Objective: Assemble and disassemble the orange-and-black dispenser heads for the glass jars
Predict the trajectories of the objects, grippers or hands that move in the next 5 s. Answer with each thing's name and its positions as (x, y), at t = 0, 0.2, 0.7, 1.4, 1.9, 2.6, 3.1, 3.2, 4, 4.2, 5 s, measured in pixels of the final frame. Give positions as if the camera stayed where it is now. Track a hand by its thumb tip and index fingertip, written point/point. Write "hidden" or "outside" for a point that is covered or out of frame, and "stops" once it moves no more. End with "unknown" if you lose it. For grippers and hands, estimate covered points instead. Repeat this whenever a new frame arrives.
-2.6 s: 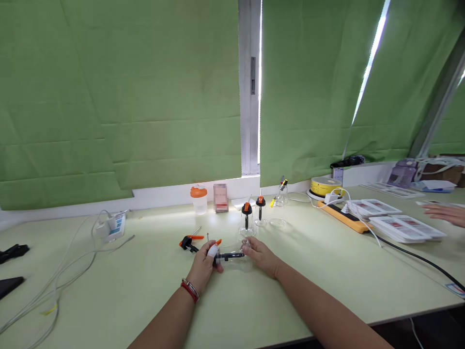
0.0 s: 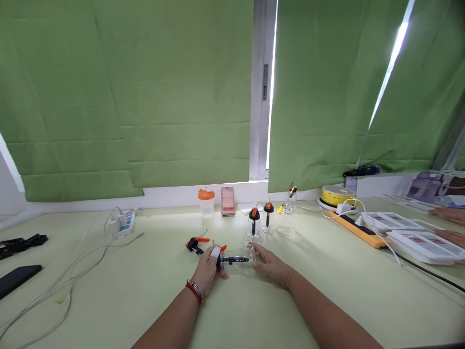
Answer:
right hand: (253, 262)/(247, 245) (253, 247)/(247, 244) (252, 259)/(246, 247) (252, 261)/(244, 249) (254, 254)/(244, 247) (253, 260)/(245, 250) (255, 267)/(249, 238) (254, 274)/(247, 240) (254, 269)/(247, 243) (254, 259)/(246, 255) (253, 262)/(249, 261)

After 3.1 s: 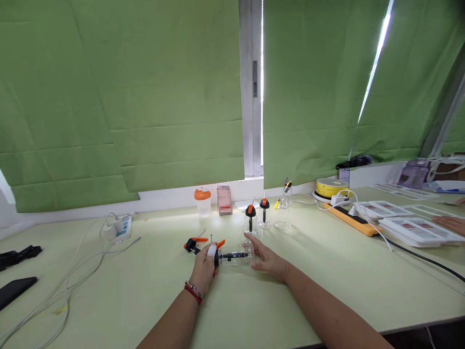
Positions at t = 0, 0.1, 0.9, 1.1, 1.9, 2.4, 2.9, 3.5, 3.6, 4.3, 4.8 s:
orange-and-black dispenser head: (217, 256) (216, 255) (215, 255) (216, 256) (217, 258) (216, 258) (217, 256) (227, 258) (228, 257) (301, 207) (307, 211)
clear glass jar: (238, 258) (237, 257) (236, 257) (236, 259) (238, 261) (236, 261) (236, 260) (245, 254) (246, 254) (299, 226) (305, 228)
left hand: (216, 244)/(220, 243) (215, 244)/(220, 243) (214, 244)/(219, 243) (215, 244)/(219, 243) (215, 245)/(220, 244) (213, 245)/(219, 243) (214, 246)/(218, 244) (214, 248)/(213, 239) (206, 245)/(204, 236) (193, 249)/(194, 239) (195, 248)/(194, 242)
right hand: (252, 263)/(246, 235) (252, 270)/(244, 237) (251, 266)/(244, 240) (251, 255)/(243, 252) (250, 259)/(246, 258) (249, 267)/(244, 245) (250, 267)/(244, 244) (254, 261)/(245, 239) (254, 261)/(245, 239) (294, 223)/(308, 222) (300, 227)/(315, 228)

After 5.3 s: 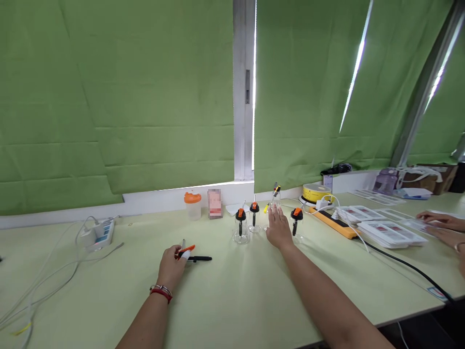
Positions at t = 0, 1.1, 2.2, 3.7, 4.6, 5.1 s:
orange-and-black dispenser head: (182, 255) (191, 261) (197, 259) (208, 263) stops
left hand: (187, 251)/(182, 247) (198, 270)/(196, 252) (207, 270)/(205, 252) (215, 276)/(217, 257) stops

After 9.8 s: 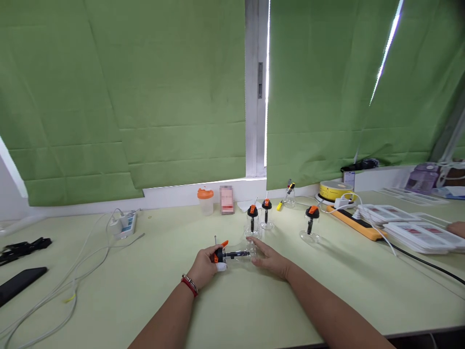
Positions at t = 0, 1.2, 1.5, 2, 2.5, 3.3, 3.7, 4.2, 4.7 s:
orange-and-black dispenser head: (219, 255) (219, 255) (220, 255) (221, 255) (225, 254) (261, 228) (279, 216) (281, 211) (282, 211)
clear glass jar: (240, 255) (240, 255) (241, 256) (241, 256) (246, 254) (275, 237) (279, 233) (281, 229) (281, 228)
left hand: (227, 268)/(227, 249) (228, 268)/(227, 249) (228, 268)/(228, 250) (228, 268)/(228, 249) (229, 262)/(230, 242) (221, 254)/(221, 242) (220, 253)/(220, 243) (208, 250)/(200, 235) (195, 242)/(179, 228)
right hand: (253, 260)/(248, 238) (253, 258)/(248, 241) (253, 254)/(247, 242) (254, 253)/(247, 243) (251, 264)/(246, 237) (272, 245)/(277, 230) (276, 235)/(283, 225) (279, 231)/(290, 225) (261, 241)/(266, 219)

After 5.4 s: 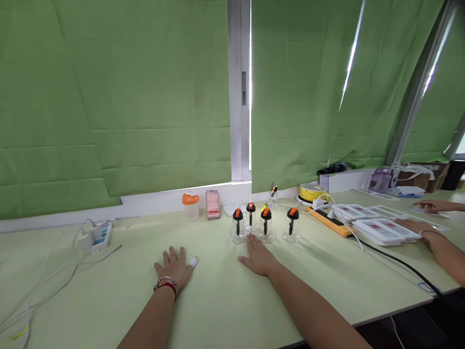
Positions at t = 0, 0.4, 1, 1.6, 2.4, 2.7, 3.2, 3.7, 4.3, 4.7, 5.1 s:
glass jar with orange-and-black dispenser head: (238, 226) (238, 226) (238, 226) (238, 226) (238, 226) (238, 226) (238, 226) (238, 226) (231, 229) (204, 254) (206, 270)
left hand: (194, 257)/(182, 248) (194, 258)/(183, 248) (194, 258)/(183, 248) (193, 258)/(183, 249) (193, 258)/(183, 249) (193, 258)/(183, 249) (193, 258)/(183, 249) (193, 258)/(183, 249) (195, 259)/(185, 249) (211, 258)/(204, 242) (209, 261)/(210, 255)

